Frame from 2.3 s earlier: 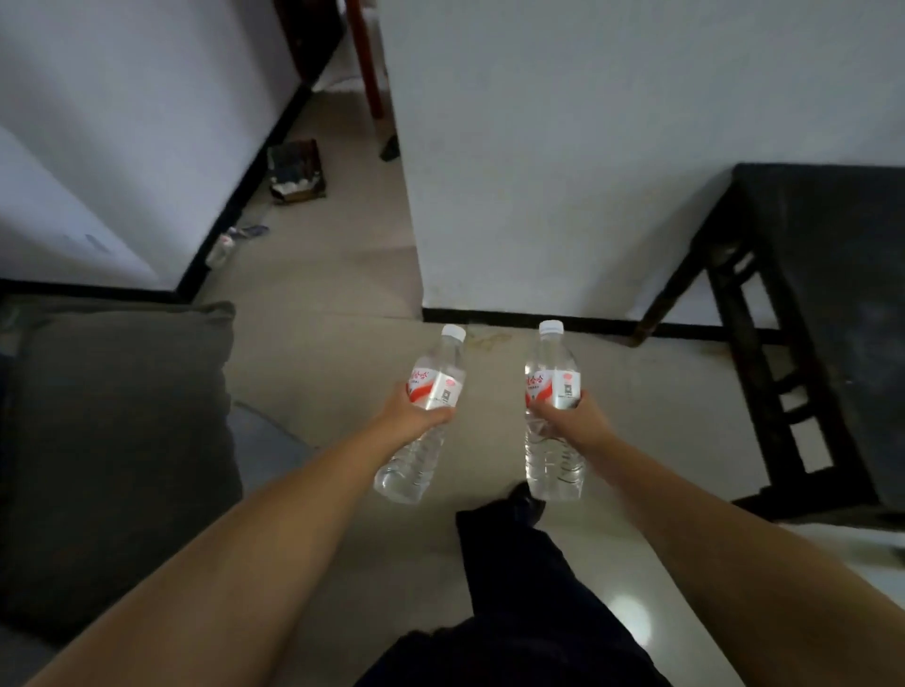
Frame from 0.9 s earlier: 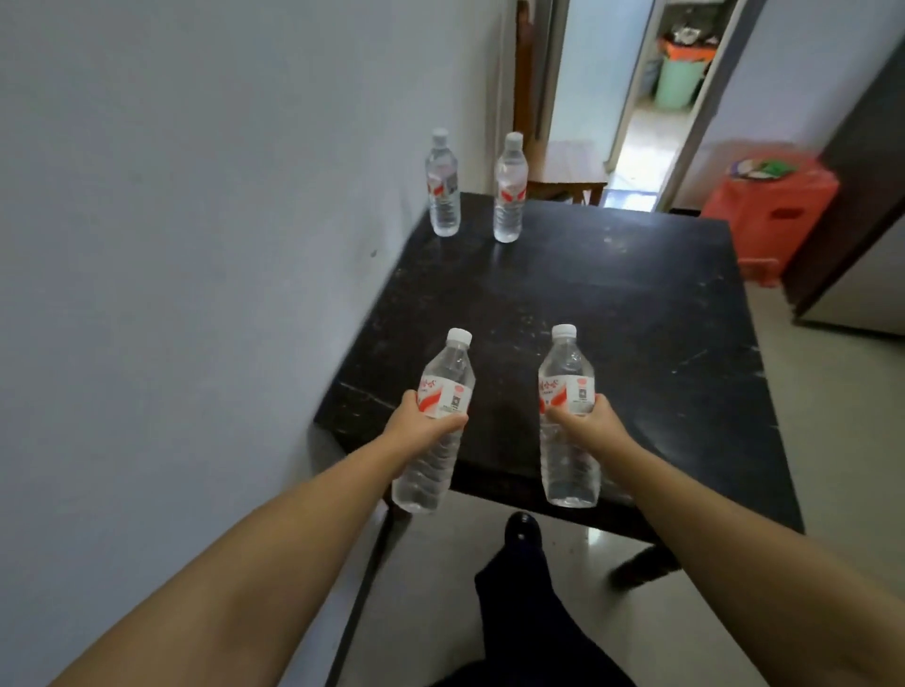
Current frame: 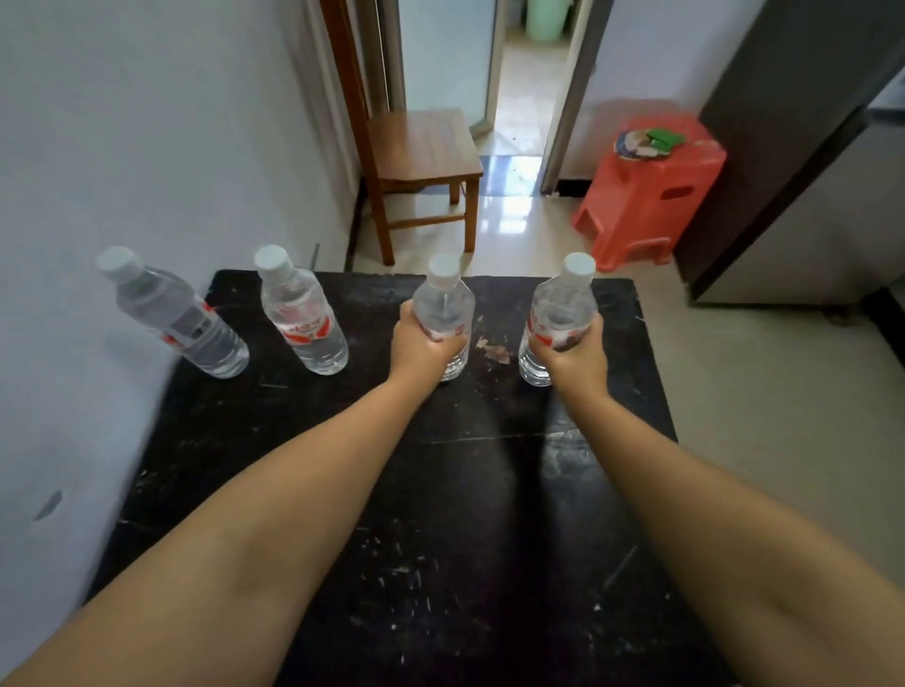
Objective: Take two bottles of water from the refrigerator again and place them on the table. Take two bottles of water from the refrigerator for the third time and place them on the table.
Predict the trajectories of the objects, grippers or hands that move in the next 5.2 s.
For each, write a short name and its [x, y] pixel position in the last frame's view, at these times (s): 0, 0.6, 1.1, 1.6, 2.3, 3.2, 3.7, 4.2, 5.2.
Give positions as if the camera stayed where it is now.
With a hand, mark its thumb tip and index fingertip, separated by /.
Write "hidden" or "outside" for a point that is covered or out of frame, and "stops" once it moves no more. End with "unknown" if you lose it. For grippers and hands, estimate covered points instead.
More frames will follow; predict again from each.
left hand: [470, 327]/[427, 298] [456, 367]/[403, 324] [272, 609]/[241, 573] outside outside unknown
right hand: [529, 339]/[571, 309] [530, 387]/[572, 373] [397, 560]/[413, 562] outside outside unknown

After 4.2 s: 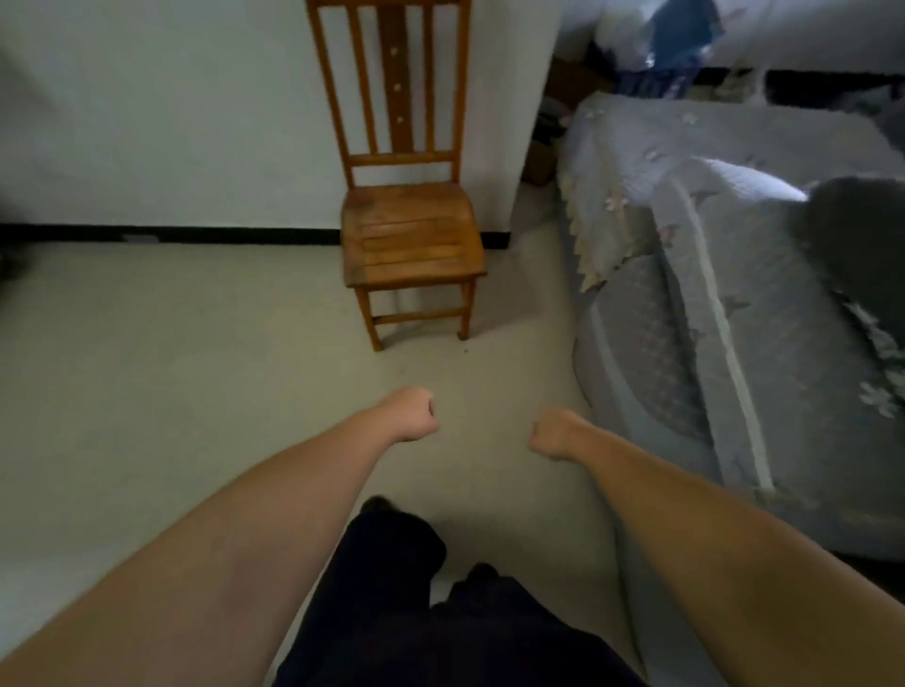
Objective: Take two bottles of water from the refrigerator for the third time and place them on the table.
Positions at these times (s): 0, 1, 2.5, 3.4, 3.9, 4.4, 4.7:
left hand: [434, 421]/[428, 424] [93, 261]/[94, 276] outside outside outside outside outside
right hand: [535, 435]/[540, 439] [198, 242]/[205, 241] outside outside outside outside outside

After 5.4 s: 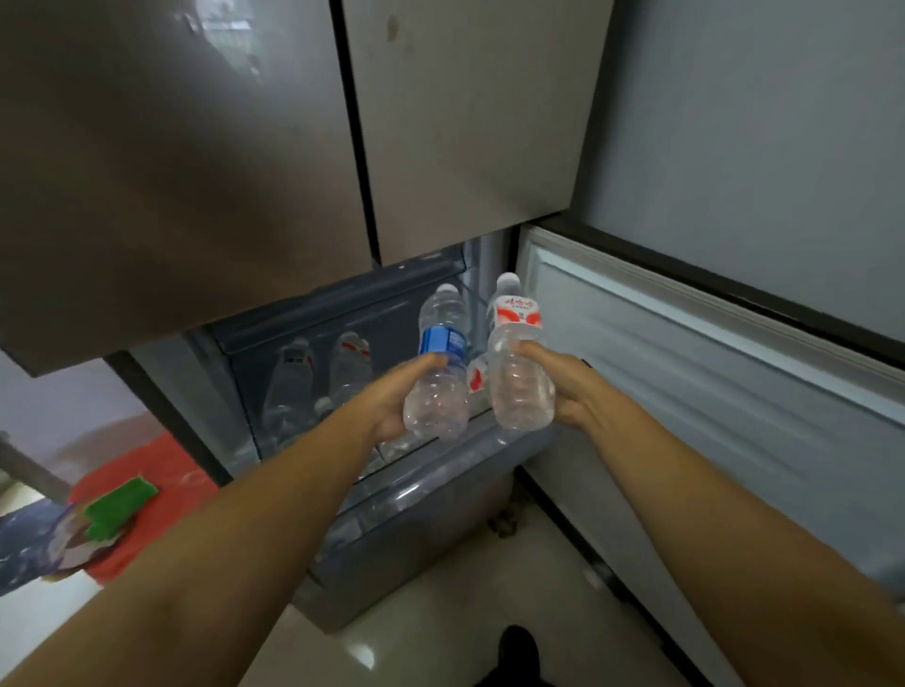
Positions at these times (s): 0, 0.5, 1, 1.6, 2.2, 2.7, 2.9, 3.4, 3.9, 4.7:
clear water bottle with blue label: [441, 363] [581, 471] outside outside outside hidden hidden hidden hidden hidden
clear water bottle with red and white label: [518, 354] [671, 506] outside outside hidden hidden hidden hidden hidden hidden
left hand: [454, 366]/[459, 370] [614, 490]/[620, 483] outside outside unknown
right hand: [502, 349]/[497, 353] [637, 502]/[653, 480] outside outside unknown

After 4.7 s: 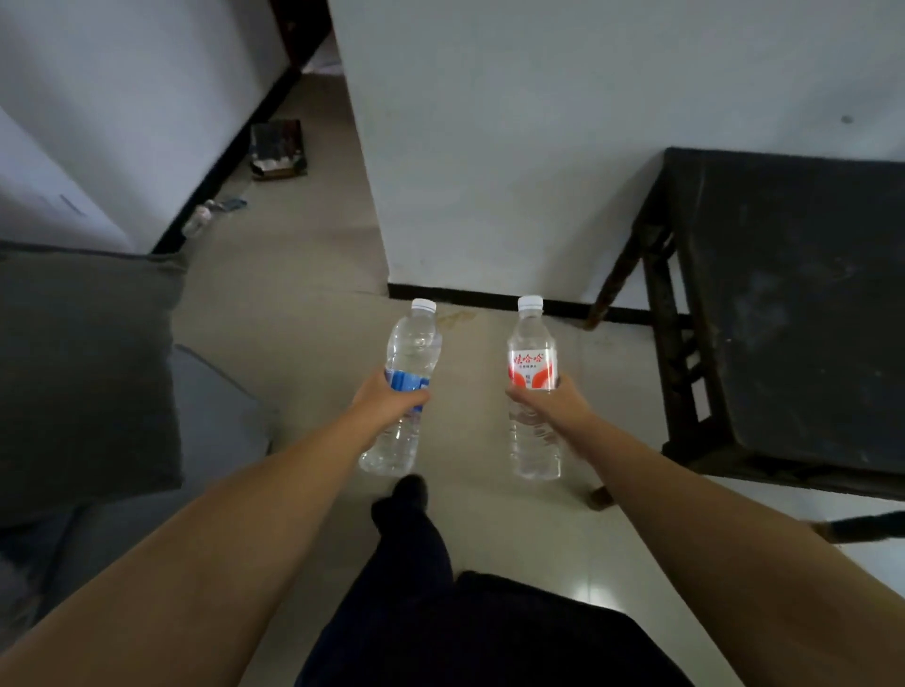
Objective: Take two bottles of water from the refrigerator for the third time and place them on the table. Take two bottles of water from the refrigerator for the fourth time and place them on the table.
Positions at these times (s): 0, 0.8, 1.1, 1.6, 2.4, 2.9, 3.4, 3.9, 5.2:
clear water bottle with blue label: [404, 388] [541, 195] [639, 173] [770, 143] outside outside outside outside hidden
clear water bottle with red and white label: [533, 390] [626, 227] [717, 208] [858, 190] outside outside outside outside hidden
left hand: [431, 393]/[411, 381] [553, 215]/[543, 206] [649, 194]/[644, 184] [773, 166]/[767, 155] outside [892, 161]/[892, 150] [821, 171]/[823, 172] [712, 162]/[709, 168] [375, 199]/[379, 207]
right hand: [505, 392]/[518, 386] [604, 226]/[618, 239] [696, 206]/[708, 221] [837, 179]/[852, 223] outside outside [867, 211]/[863, 215] [763, 191]/[752, 198] [432, 181]/[435, 190]

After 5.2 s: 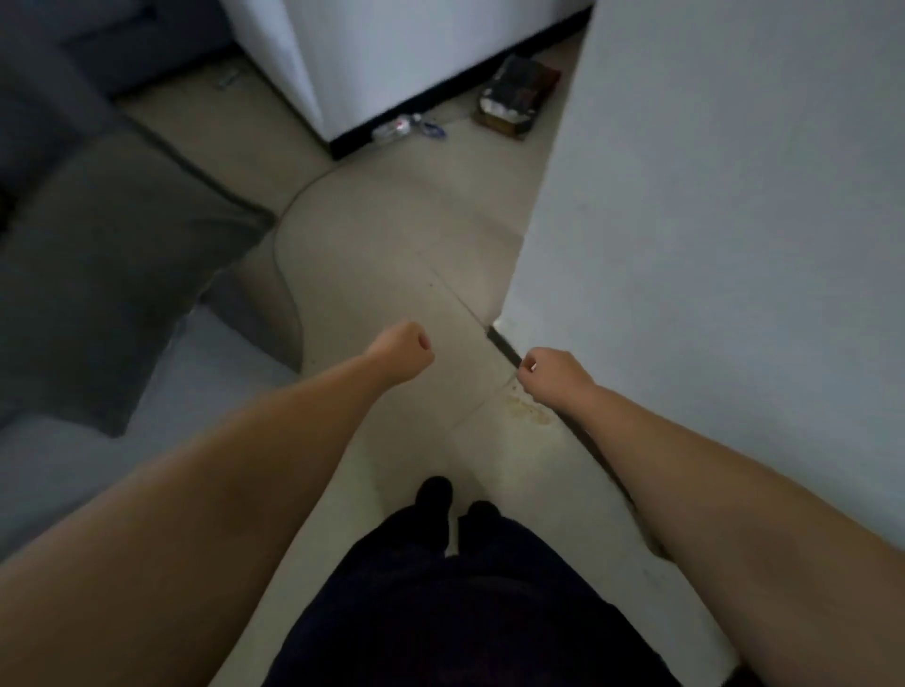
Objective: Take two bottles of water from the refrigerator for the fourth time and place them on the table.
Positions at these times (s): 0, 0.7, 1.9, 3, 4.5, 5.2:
left hand: [425, 351]/[429, 358] [175, 570]/[186, 566] outside unknown
right hand: [522, 370]/[523, 377] [240, 485]/[260, 489] outside unknown

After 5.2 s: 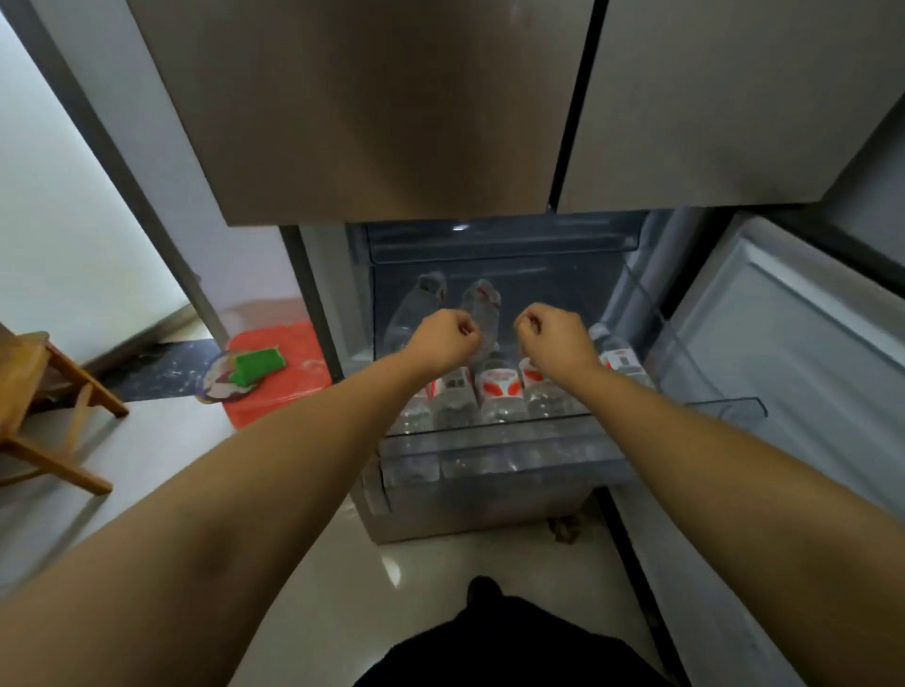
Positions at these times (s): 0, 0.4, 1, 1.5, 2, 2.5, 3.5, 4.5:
clear water bottle with red and white label: [414, 312] [428, 301] [432, 321] [467, 348] [470, 369] [489, 346] [714, 550] outside
clear water bottle with red and white label: [481, 314] [475, 320] [475, 319] [524, 347] [527, 366] [545, 341] [844, 672] outside
left hand: [474, 335]/[478, 343] [442, 314]/[417, 286] [446, 324]/[430, 316] [482, 359]/[440, 321] [509, 370]/[448, 316] [512, 335]/[507, 346] [763, 555]/[754, 578] outside
right hand: [525, 322]/[516, 333] [482, 286]/[505, 298] [456, 302]/[461, 299] [511, 355]/[553, 307] [498, 347]/[519, 350] [522, 310]/[529, 331] [795, 610]/[884, 671] unknown

